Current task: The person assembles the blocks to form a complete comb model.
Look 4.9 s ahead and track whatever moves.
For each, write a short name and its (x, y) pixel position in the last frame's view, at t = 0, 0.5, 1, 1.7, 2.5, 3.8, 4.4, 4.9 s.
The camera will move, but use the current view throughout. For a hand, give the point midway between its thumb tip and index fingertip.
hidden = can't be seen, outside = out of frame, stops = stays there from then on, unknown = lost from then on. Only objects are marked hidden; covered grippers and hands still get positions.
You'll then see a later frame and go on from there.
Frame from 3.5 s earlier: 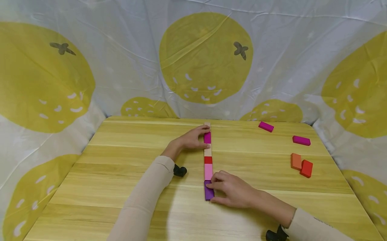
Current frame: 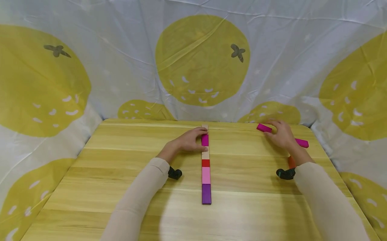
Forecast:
magenta block: (264, 128) (264, 128) (254, 125) (224, 125) (215, 127) stops
right hand: (262, 128) (262, 130) (253, 125) (222, 125) (216, 126) (216, 126) (225, 126) (235, 129)

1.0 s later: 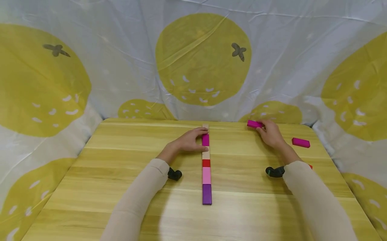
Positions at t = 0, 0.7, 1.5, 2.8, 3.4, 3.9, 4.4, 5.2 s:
magenta block: (255, 125) (225, 125) (215, 127) stops
right hand: (254, 125) (222, 125) (216, 126) (216, 125) (226, 126) (236, 129) (249, 135) (278, 153)

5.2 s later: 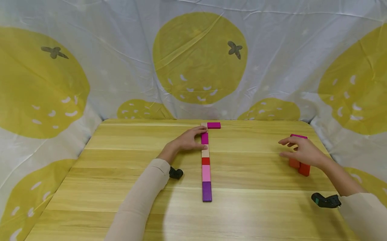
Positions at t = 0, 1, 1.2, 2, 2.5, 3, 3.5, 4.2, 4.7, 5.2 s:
orange block: (294, 163) (287, 152) (276, 147) (253, 140) (235, 136) (221, 135) (218, 134) (217, 133) stops
right hand: (276, 149) (280, 153) (269, 147) (246, 140) (229, 135) (215, 134) stops

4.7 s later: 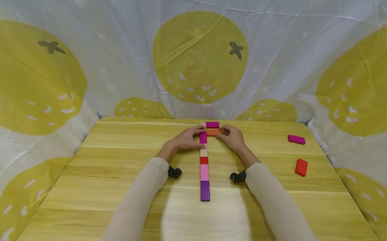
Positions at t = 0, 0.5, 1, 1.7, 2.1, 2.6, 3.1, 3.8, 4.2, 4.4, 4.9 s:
red block: (301, 167) (301, 167) (301, 167) (301, 167) (301, 167) (301, 167) (301, 167) (302, 168) (302, 170) (302, 170) (294, 159)
right hand: (213, 132) (213, 133) (216, 131) (236, 132) (250, 135) (266, 144) (282, 149) (298, 166) (296, 171) (298, 171) (288, 163)

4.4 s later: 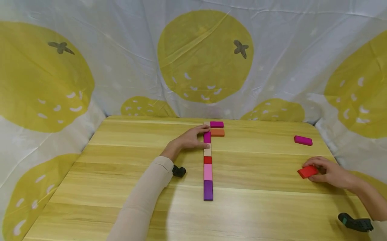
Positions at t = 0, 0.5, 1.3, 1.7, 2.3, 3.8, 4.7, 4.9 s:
red block: (308, 172) (299, 161) (270, 148) (259, 145) (240, 144) (218, 143) stops
right hand: (304, 173) (294, 164) (265, 150) (254, 147) (235, 146) (213, 144) stops

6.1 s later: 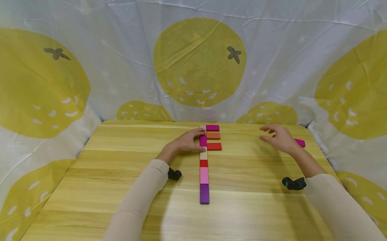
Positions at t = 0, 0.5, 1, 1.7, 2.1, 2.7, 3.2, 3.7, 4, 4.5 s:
magenta block: (299, 143) (297, 143) (295, 143) (290, 141) (277, 141) (252, 143) (239, 148) (223, 155) (218, 155) (215, 157)
left hand: (203, 141) (202, 141) (202, 142) (199, 150) unknown
right hand: (256, 133) (279, 134) (288, 141) (284, 140) (270, 140) (244, 144) (232, 149) (215, 155) (210, 156) (207, 157)

